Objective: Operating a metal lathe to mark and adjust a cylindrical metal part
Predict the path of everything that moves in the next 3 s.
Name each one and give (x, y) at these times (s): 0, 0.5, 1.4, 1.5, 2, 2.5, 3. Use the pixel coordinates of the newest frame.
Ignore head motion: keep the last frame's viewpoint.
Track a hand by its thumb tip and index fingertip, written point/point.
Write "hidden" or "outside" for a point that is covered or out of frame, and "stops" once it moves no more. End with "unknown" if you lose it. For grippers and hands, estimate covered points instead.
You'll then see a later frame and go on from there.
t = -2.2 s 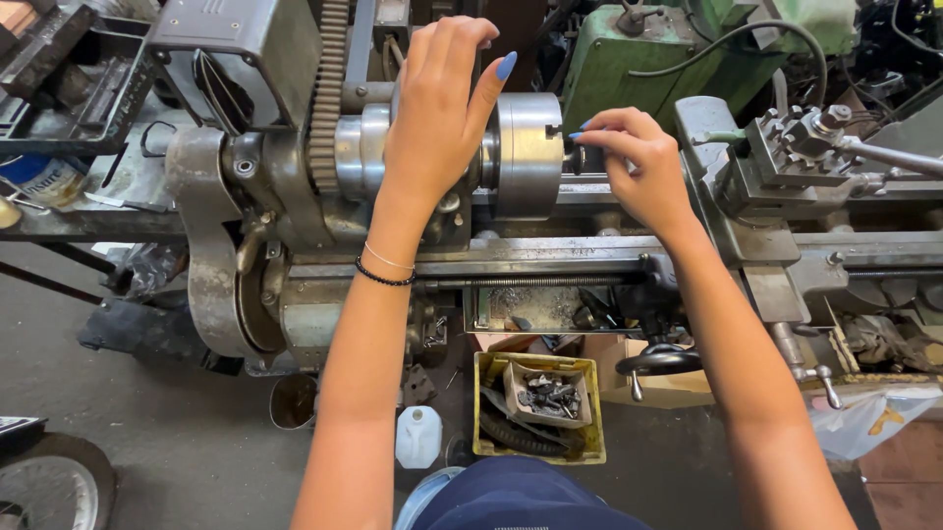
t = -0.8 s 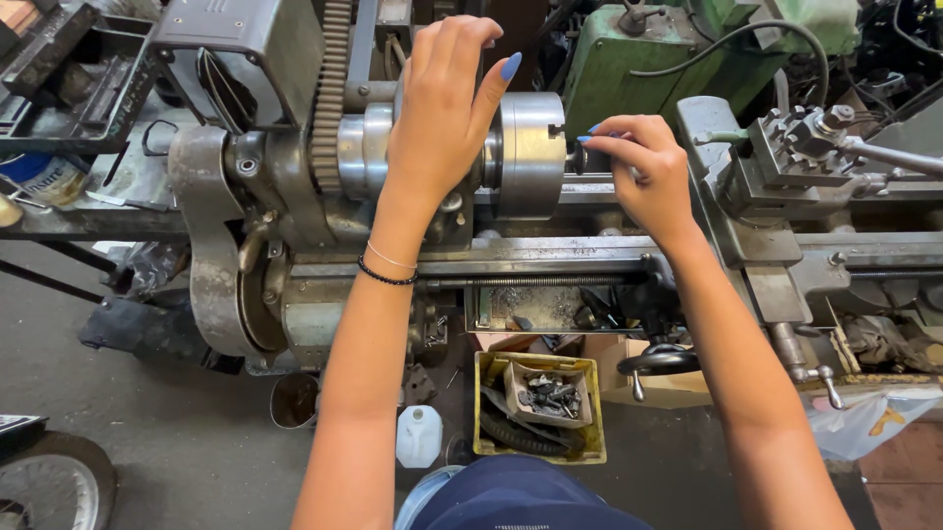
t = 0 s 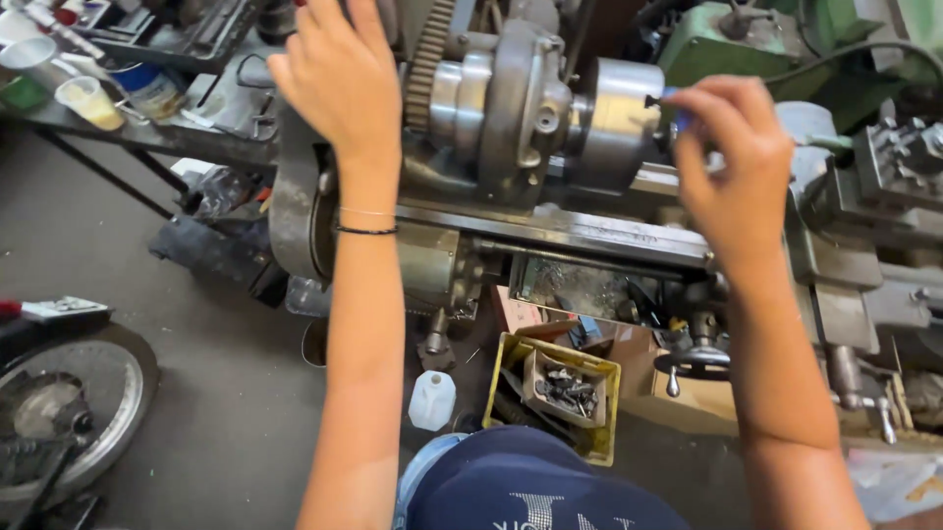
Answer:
small dark piece of sandpaper: hidden hidden hidden hidden hidden (574, 284) (635, 291)
left hand: outside/(335, 9) (318, 11)/(326, 34) (349, 42)/(350, 72) (353, 72)/(354, 98) (496, 281)/(495, 281) (531, 298)/(539, 287) (621, 316)/(636, 298)
right hand: (696, 123)/(666, 99) (579, 309)/(578, 301) (382, 97)/(371, 88) (413, 162)/(396, 117) (566, 297)/(570, 285) (576, 300)/(578, 283) (632, 315)/(637, 309)

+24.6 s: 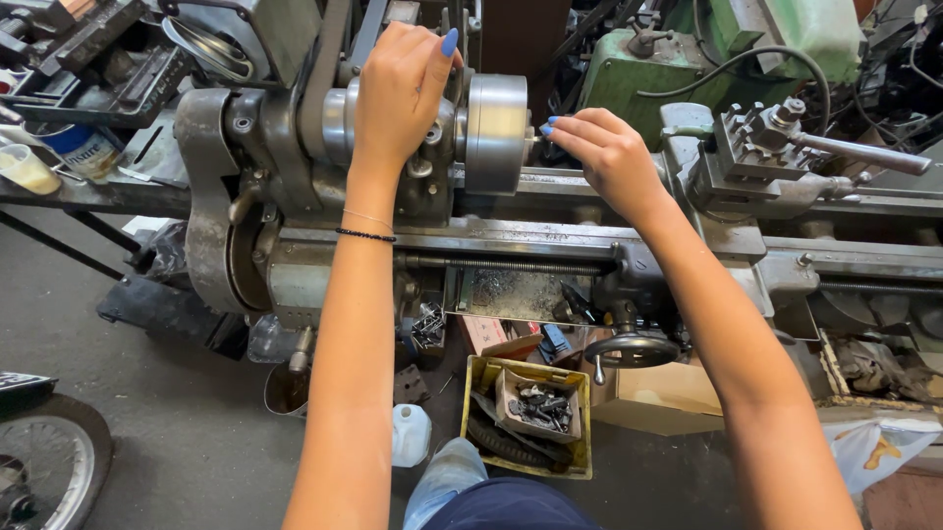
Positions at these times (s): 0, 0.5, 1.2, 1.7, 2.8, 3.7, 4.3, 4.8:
small dark piece of sandpaper: (547, 143) (547, 143) (580, 107) (555, 136) (550, 142) stops
right hand: (577, 133)/(549, 131) (578, 132)/(549, 131) (621, 138)/(587, 107) (587, 131)/(554, 129) (578, 137)/(552, 132) stops

